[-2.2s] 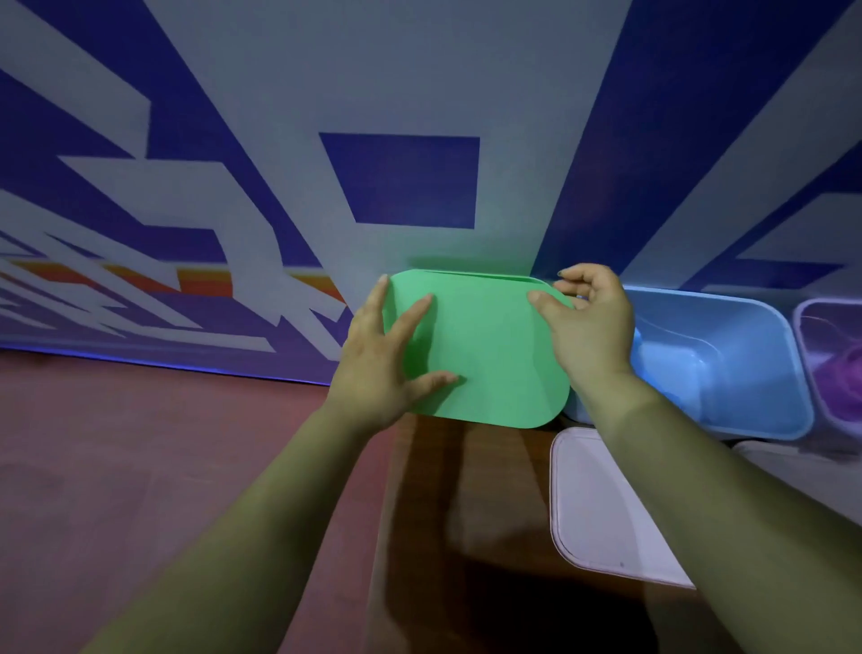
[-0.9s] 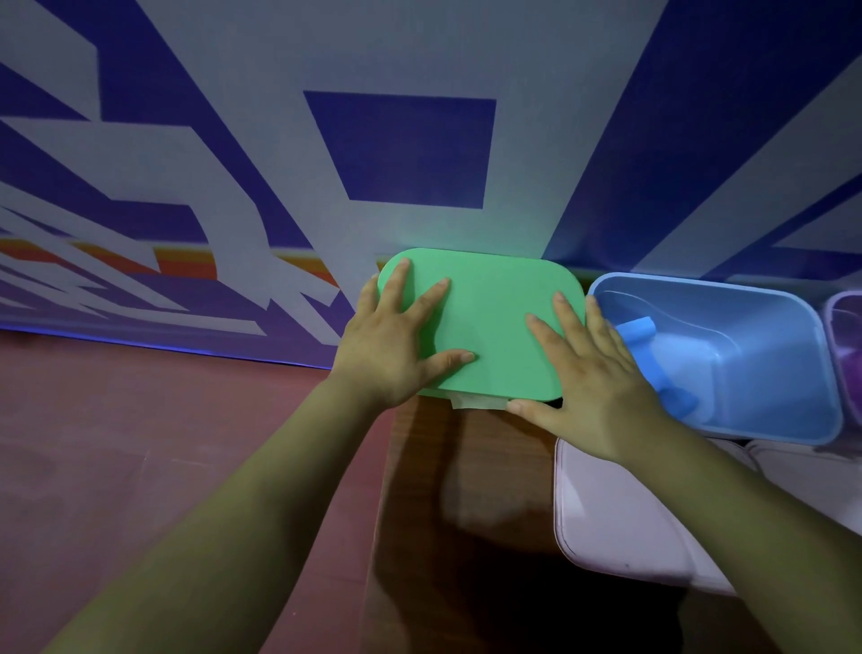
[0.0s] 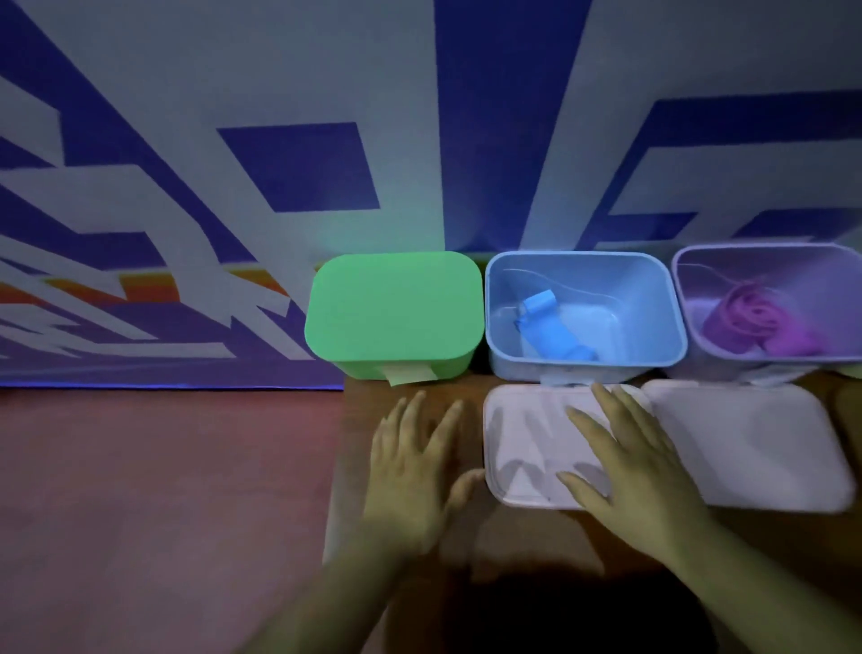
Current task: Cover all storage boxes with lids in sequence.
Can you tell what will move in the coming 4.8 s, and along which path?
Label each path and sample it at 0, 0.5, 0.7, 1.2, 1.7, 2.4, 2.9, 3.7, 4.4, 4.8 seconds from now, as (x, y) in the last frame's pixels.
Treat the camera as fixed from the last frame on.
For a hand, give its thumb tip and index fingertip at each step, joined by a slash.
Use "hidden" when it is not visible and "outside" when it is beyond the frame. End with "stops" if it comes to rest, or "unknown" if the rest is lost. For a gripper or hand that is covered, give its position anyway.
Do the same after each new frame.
pale pink plastic lid: (566, 445) (566, 445) (562, 483) (580, 549) (597, 613) (609, 346) (579, 311) (580, 310) (579, 308) (586, 304)
left hand: (478, 467)/(455, 404) (552, 533)/(509, 470) (548, 579)/(503, 509) (540, 614)/(489, 539) outside/(571, 612) (604, 444)/(570, 334) (576, 371)/(551, 294) (575, 350)/(549, 289) (576, 353)/(555, 279) (583, 349)/(557, 275)
right hand: (566, 473)/(574, 413) (638, 542)/(635, 490) (645, 561)/(636, 516) (710, 590)/(688, 530) (679, 526)/(674, 514) (697, 461)/(703, 317) (641, 376)/(641, 282) (636, 360)/(636, 285) (638, 357)/(634, 282) (648, 364)/(649, 286)

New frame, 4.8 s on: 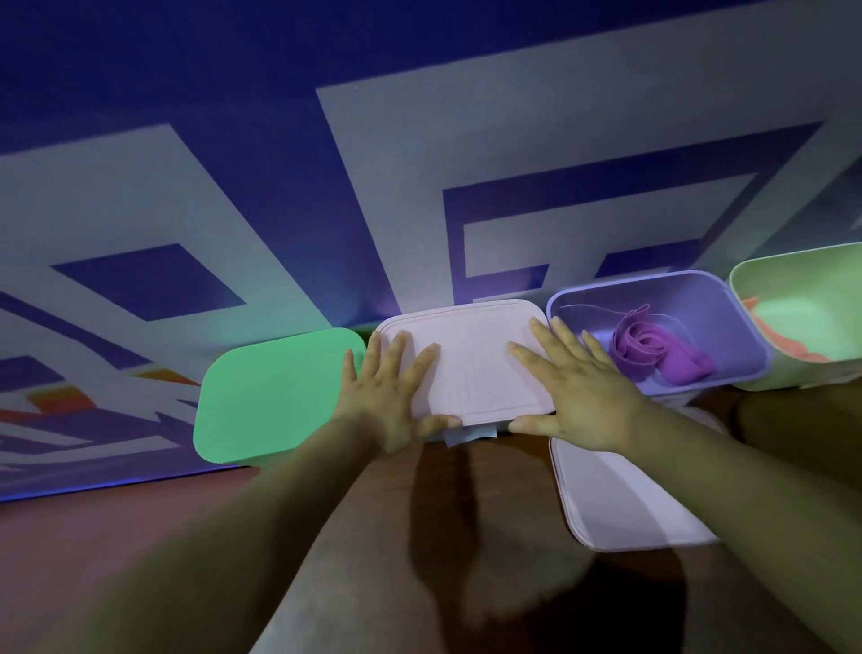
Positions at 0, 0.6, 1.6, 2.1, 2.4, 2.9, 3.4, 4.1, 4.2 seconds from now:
pale pink plastic lid: (636, 492) (636, 492) (663, 545) (699, 573) (722, 484) (701, 345) (658, 333) stops
left hand: (454, 413)/(430, 340) (635, 567)/(596, 489) (651, 620)/(557, 517) outside/(674, 568) (718, 597)/(685, 473) (709, 430)/(651, 341) (668, 398)/(614, 319) (665, 374)/(608, 315) (665, 374)/(607, 316)
right hand: (513, 421)/(515, 339) (716, 558)/(714, 482) (747, 551)/(752, 509) (762, 466)/(774, 469) (768, 477)/(765, 382) (818, 420)/(742, 303) (739, 389)/(690, 296) stops

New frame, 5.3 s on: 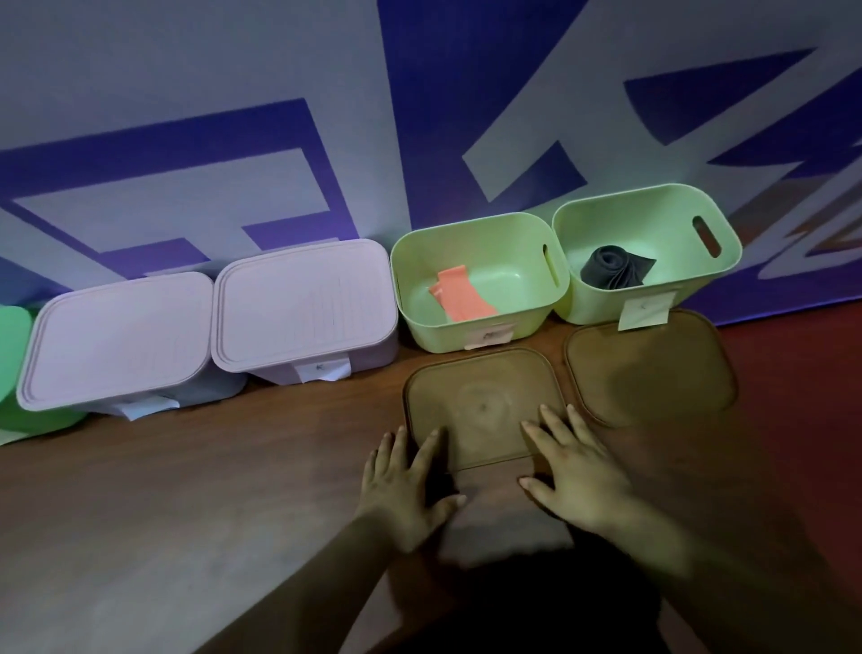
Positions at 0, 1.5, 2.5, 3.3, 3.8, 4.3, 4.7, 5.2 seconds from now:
brown plastic lid: (485, 407) (345, 526) (488, 268) (480, 269) stops
brown plastic lid: (651, 368) (651, 368) (651, 368) (651, 368) (651, 368) (651, 368) (651, 368) (675, 428)
left hand: (461, 495)/(436, 426) (274, 631)/(265, 502) (499, 318)/(432, 270) (478, 301)/(430, 266) (477, 302)/(430, 260) (595, 408)/(555, 360) (661, 432)/(614, 377) (664, 438)/(566, 358)
right hand: (520, 476)/(526, 418) (425, 438)/(427, 427) (553, 321)/(525, 221) (534, 311)/(513, 230) (534, 313)/(509, 234) (693, 398)/(695, 336) (711, 431)/(709, 372) (769, 381)/(771, 342)

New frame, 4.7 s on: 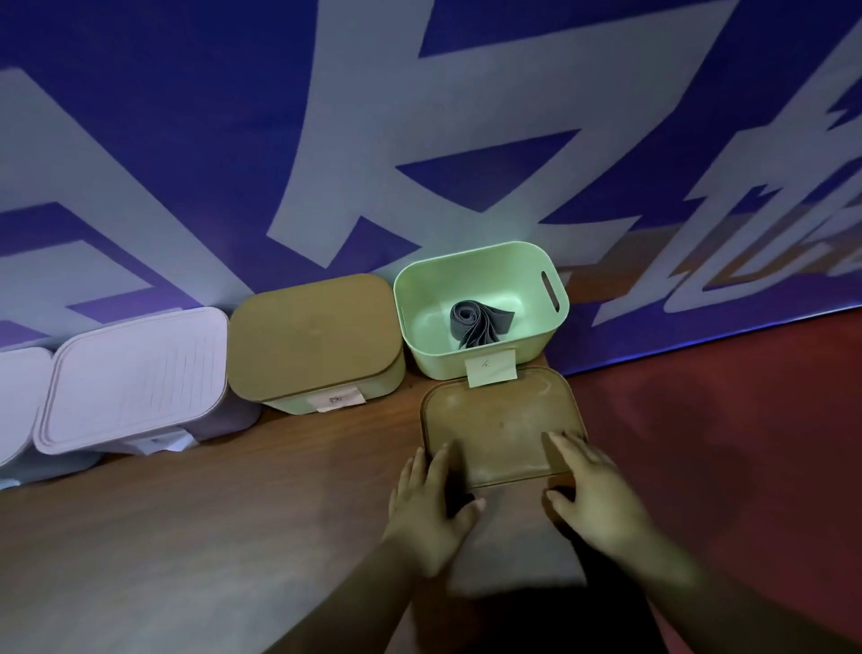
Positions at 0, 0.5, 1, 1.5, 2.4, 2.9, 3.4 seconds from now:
brown plastic lid: (504, 427) (467, 504) (360, 521) (354, 463) (484, 293) (478, 300) (477, 300)
left hand: (480, 500)/(449, 440) (410, 529)/(334, 442) outside/(260, 523) (300, 581)/(275, 443) (490, 341)/(434, 278) (486, 339)/(433, 285) (482, 331)/(436, 279)
right hand: (548, 492)/(551, 429) (533, 459)/(531, 420) (425, 453)/(443, 435) (385, 624)/(376, 433) (542, 336)/(515, 249) (531, 342)/(510, 258) (518, 330)/(508, 261)

